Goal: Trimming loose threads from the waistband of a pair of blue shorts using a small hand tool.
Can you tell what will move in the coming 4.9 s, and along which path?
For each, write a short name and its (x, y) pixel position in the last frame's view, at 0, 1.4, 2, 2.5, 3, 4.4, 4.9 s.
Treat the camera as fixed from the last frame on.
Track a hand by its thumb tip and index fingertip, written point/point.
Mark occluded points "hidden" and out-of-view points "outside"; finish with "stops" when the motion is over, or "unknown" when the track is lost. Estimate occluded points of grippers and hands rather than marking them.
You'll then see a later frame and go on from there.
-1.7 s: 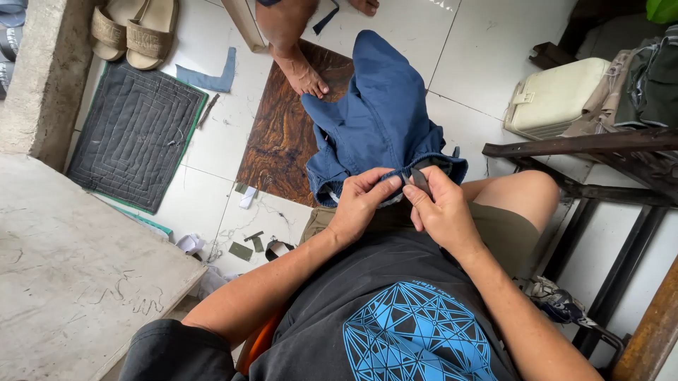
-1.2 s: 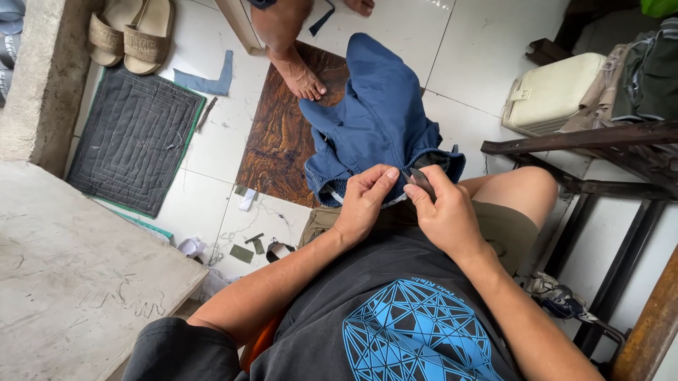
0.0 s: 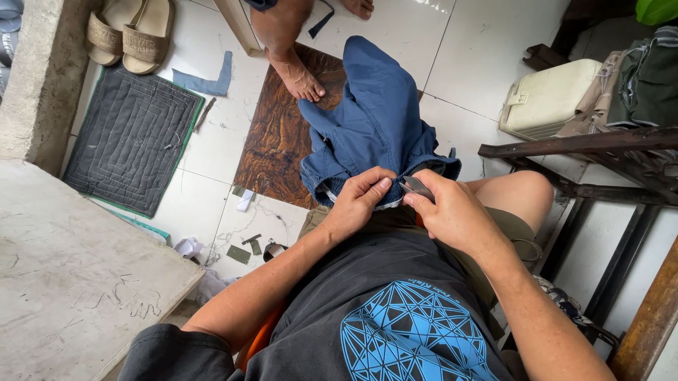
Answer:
blue shorts: (374, 125) (375, 124) (389, 138) (405, 132) (376, 133) (379, 125) (380, 122)
dark metal thread snips: (416, 187) (413, 173) (534, 198) outside hidden hidden hidden
blue-handled seam ripper: hidden hidden outside outside hidden (411, 188) (441, 178)
right hand: (411, 197)/(404, 195) (401, 180)/(402, 191) (529, 200)/(524, 186) outside (656, 186)/(656, 168) (414, 191)/(407, 182) (408, 175)/(409, 163)

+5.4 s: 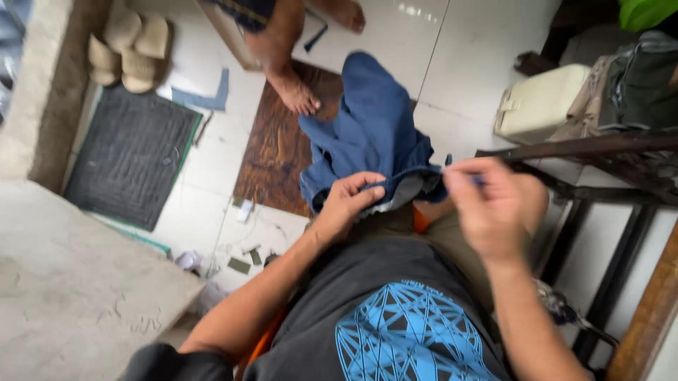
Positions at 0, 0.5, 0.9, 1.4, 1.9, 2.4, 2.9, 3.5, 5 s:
blue-handled seam ripper: (476, 180) (402, 211) (473, 167) (406, 207) (403, 204) (412, 205) (413, 199) (406, 207) (417, 204)
left hand: (383, 190)/(388, 182) (392, 200)/(396, 195) (370, 194)/(375, 189) (380, 194)/(385, 188) (381, 194)/(386, 186) (386, 190)/(390, 187) (391, 192)/(396, 188) (379, 189)/(385, 185) (388, 190)/(395, 189)
right hand: (486, 169)/(484, 155) (408, 197)/(403, 201) (459, 161)/(454, 161) (399, 206)/(396, 199) (399, 208)/(396, 201) (396, 193)/(399, 187) (405, 194)/(403, 196) (397, 203)/(394, 197) (401, 194)/(401, 189)

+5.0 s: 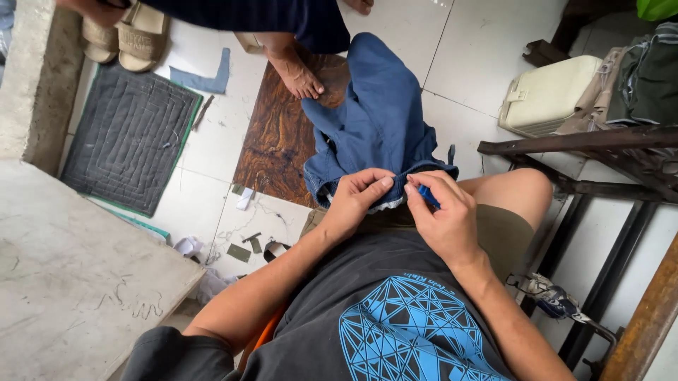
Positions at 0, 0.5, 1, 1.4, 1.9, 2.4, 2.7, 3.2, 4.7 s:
blue shorts: (376, 124) (377, 127) (383, 128) (379, 127) (378, 127) (378, 129) (380, 127) (365, 132) (369, 125)
blue-handled seam ripper: (426, 194) (433, 181) (408, 189) (429, 186) (415, 203) (413, 201) hidden hidden (416, 167)
left hand: (394, 179)/(401, 178) (393, 182)/(398, 183) (392, 178)/(399, 179) (393, 179)/(400, 178) (392, 179)/(399, 180) (392, 178)/(400, 179) (394, 174)/(402, 175) (388, 189)/(390, 198) (370, 178)/(376, 174)
right hand: (409, 182)/(408, 178) (425, 173)/(422, 179) (398, 183)/(393, 176) (415, 177)/(416, 173) (409, 201)/(405, 194) (404, 196)/(401, 188) (411, 188)/(401, 189) (554, 179)/(557, 156) (400, 156)/(399, 162)

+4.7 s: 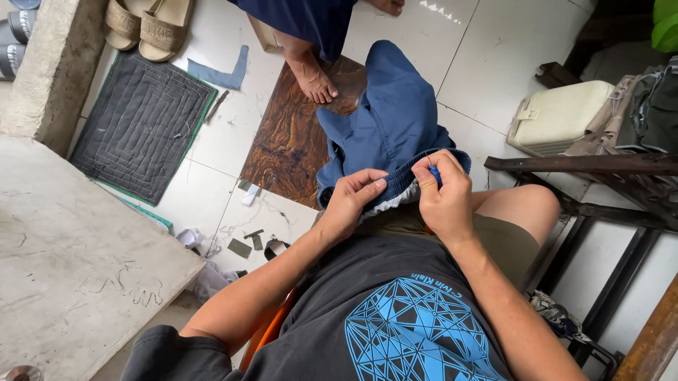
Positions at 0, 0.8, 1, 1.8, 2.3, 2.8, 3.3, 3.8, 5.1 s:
blue-handled seam ripper: (434, 174) (422, 200) (422, 200) (428, 209) (432, 216) (432, 215) (436, 203) (441, 187) (417, 204)
left hand: (386, 181)/(392, 178) (390, 181)/(395, 179) (390, 181)/(396, 178) (391, 189)/(396, 185) (397, 190)/(403, 189) (399, 191)/(404, 188) (399, 190)/(405, 187) (395, 187)/(400, 184) (402, 200)/(409, 198)
right hand: (419, 162)/(417, 168) (407, 191)/(406, 188) (408, 190)/(405, 187) (444, 170)/(433, 166) (414, 203)/(409, 196) (414, 201)/(410, 194) (420, 191)/(420, 182) (428, 181)/(423, 191) (418, 197)/(417, 200)

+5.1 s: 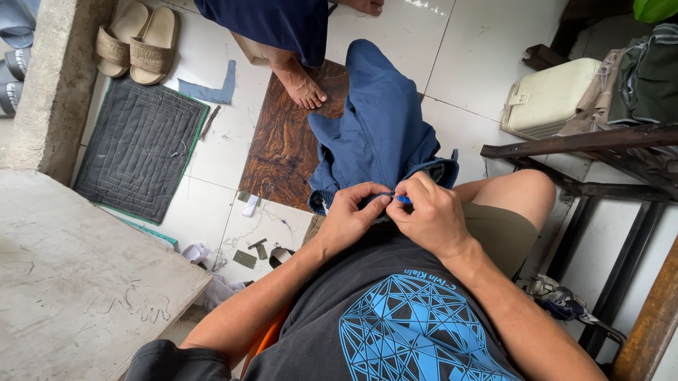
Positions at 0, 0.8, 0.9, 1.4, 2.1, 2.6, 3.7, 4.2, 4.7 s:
blue-handled seam ripper: (403, 199) (412, 210) (413, 209) (414, 208) (414, 208) hidden (412, 194) (447, 174) (448, 125)
left hand: (387, 196)/(394, 194) (381, 187)/(387, 185) (383, 188)/(388, 185) (382, 188)/(389, 185) (385, 188)/(391, 184) (390, 182)/(395, 184) (389, 190)/(395, 190) (380, 188)/(382, 188) (359, 173)/(367, 173)
right hand: (403, 192)/(402, 194) (397, 201)/(395, 195) (398, 200)/(395, 194) (400, 199)/(396, 193) (398, 201)/(396, 195) (404, 181)/(401, 185) (407, 190)/(404, 195) (435, 170)/(433, 167) (426, 119)/(432, 109)

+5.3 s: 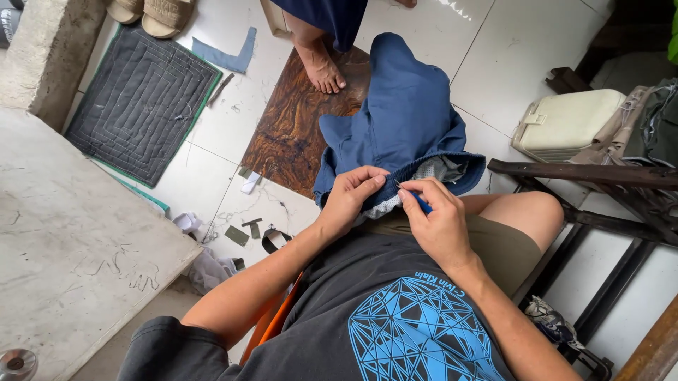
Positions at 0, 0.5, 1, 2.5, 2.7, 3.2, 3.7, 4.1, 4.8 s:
blue shorts: (398, 127) (401, 125) (402, 126) (403, 134) (406, 141) (405, 139) (408, 141) (411, 143) (413, 145)
blue-handled seam ripper: (418, 200) (425, 197) (422, 202) (425, 204) (429, 206) (438, 210) (440, 219) stops
left hand: (384, 176)/(391, 175) (388, 177)/(396, 175) (385, 176)/(392, 174) (396, 197)/(403, 196) (400, 212)/(405, 206) (399, 226)/(402, 220) (408, 217)/(406, 216) (402, 206)/(404, 209) (422, 215)/(413, 221)
right hand: (402, 190)/(401, 185) (410, 182)/(407, 180) (403, 190)/(401, 186) (417, 193)/(417, 202) (433, 195)/(429, 223) (423, 206)/(425, 227) (417, 213)/(415, 228) (418, 211)/(417, 219) (420, 213)/(420, 225)

